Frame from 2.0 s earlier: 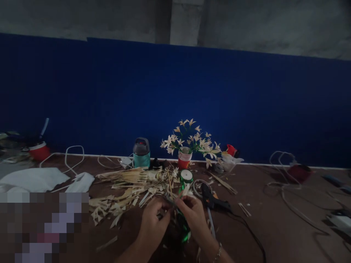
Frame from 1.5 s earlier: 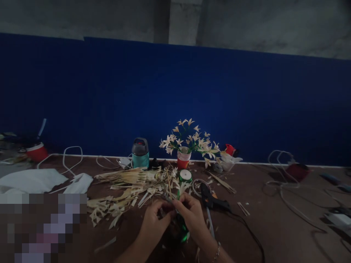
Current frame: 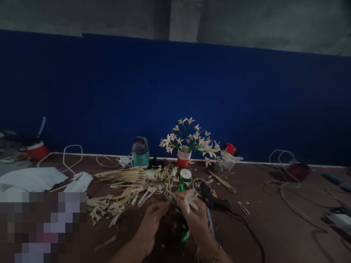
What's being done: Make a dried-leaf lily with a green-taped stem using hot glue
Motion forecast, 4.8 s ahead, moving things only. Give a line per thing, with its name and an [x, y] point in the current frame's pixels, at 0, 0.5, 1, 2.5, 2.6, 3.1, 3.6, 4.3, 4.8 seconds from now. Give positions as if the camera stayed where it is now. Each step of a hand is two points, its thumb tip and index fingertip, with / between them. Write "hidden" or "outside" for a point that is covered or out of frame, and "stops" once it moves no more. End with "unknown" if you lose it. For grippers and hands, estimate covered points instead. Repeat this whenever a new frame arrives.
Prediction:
dried-leaf lily flower: [189, 200] [166, 210] [157, 213] [156, 216] [156, 216] [154, 217] [154, 218] stops
black-handled scissors: hidden [180, 208] [180, 206] [175, 197] [175, 197] [176, 200] stops
left hand: [171, 203]/[174, 209] [161, 193]/[161, 195] [160, 193]/[160, 194] [163, 195]/[160, 198] [163, 195]/[161, 196] [162, 195]/[162, 193] [163, 197]/[162, 195] stops
right hand: [177, 200]/[174, 200] [187, 212]/[180, 206] [191, 213]/[180, 204] [184, 208]/[172, 195] [184, 209]/[172, 196] [173, 214]/[170, 201] [175, 213]/[171, 204] [176, 212]/[173, 206] [177, 217]/[173, 203]

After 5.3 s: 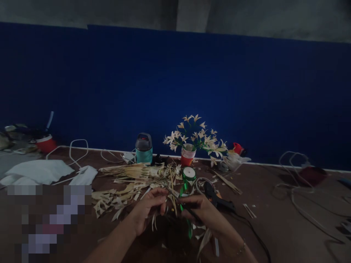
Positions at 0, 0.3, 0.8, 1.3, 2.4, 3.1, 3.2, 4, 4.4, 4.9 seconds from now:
dried-leaf lily flower: [155, 219] [154, 219] [153, 217] [159, 221] [165, 229] [164, 232] [165, 222] [161, 192] [173, 199] [173, 199]
black-handled scissors: [179, 199] [181, 201] [180, 199] [182, 207] hidden hidden hidden hidden hidden hidden
left hand: [167, 198]/[167, 195] [167, 199]/[168, 196] [165, 197]/[167, 193] [172, 201]/[169, 202] [178, 208]/[172, 211] [178, 206]/[173, 211] [170, 194]/[175, 203] [172, 201]/[169, 201] [173, 205]/[171, 210] [164, 203]/[165, 201]
right hand: [180, 214]/[175, 206] [183, 211]/[178, 210] [183, 199]/[179, 200] [188, 217]/[183, 207] [176, 202]/[178, 205] [177, 200]/[180, 206] [180, 196]/[181, 201] [170, 208]/[173, 211] [170, 209]/[169, 210] [176, 204]/[176, 209]

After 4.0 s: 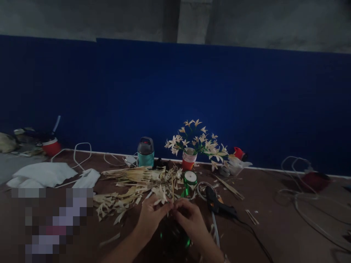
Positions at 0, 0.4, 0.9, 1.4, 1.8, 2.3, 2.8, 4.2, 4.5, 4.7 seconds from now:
dried-leaf lily flower: [162, 196] [175, 203] [175, 203] [185, 190] [172, 184] [168, 185] [170, 186] [176, 178] [171, 183] [165, 192]
left hand: [173, 204]/[170, 204] [174, 209]/[173, 214] [166, 206]/[166, 205] [156, 194]/[163, 199] [153, 190]/[155, 192] [155, 191]/[157, 193] [156, 192]/[157, 194] [158, 192]/[160, 195] [166, 197]/[166, 191] [167, 198]/[165, 198]
right hand: [172, 211]/[175, 215] [171, 213]/[170, 214] [177, 208]/[177, 213] [181, 198]/[180, 200] [177, 187]/[174, 189] [173, 191]/[172, 190] [179, 190]/[175, 191] [185, 175]/[181, 171] [180, 181]/[175, 177] [172, 192]/[166, 185]

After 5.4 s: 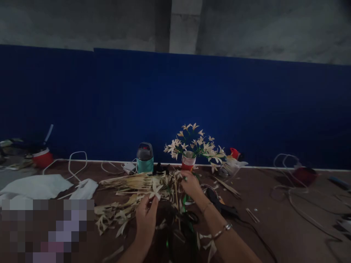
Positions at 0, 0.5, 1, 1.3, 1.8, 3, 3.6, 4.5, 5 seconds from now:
dried-leaf lily flower: [156, 192] [158, 194] [154, 186] [153, 172] [143, 174] [156, 184] [128, 173] [163, 184] [182, 185]
black-handled scissors: [182, 216] [182, 216] [182, 216] [182, 216] [182, 216] [188, 235] [179, 225] [175, 231] [174, 233]
left hand: [158, 197]/[158, 197] [160, 198]/[160, 199] [153, 190]/[151, 191] [153, 177]/[153, 177] [142, 178]/[142, 179] [158, 187]/[155, 191] [129, 184]/[127, 186] [163, 188]/[162, 190] [180, 188]/[179, 188]
right hand: [185, 181]/[178, 175] [190, 201]/[181, 196] [191, 211]/[182, 206] [179, 226]/[173, 229] [181, 231]/[178, 239] [200, 244]/[190, 239] [193, 233]/[185, 227] [185, 239]/[178, 234] [186, 239]/[175, 235]

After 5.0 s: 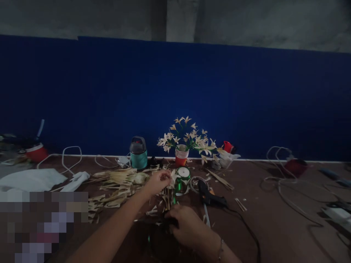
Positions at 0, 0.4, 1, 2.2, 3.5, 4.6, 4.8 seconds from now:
dried-leaf lily flower: [173, 177] [160, 191] [165, 208] [146, 190] [139, 183] [153, 193] [153, 193]
short strip of green tape: hidden hidden hidden hidden [157, 185] [161, 196] [159, 197]
left hand: [172, 180]/[170, 180] [159, 192]/[155, 196] [169, 214]/[166, 215] [150, 194]/[148, 194] [143, 186]/[142, 187] [156, 199]/[152, 199] [155, 198]/[152, 199]
right hand: [174, 226]/[165, 223] [176, 226]/[161, 226] [167, 209]/[169, 206] [186, 203]/[184, 203] [162, 183]/[163, 185] [163, 197]/[164, 199] [163, 199]/[160, 201]

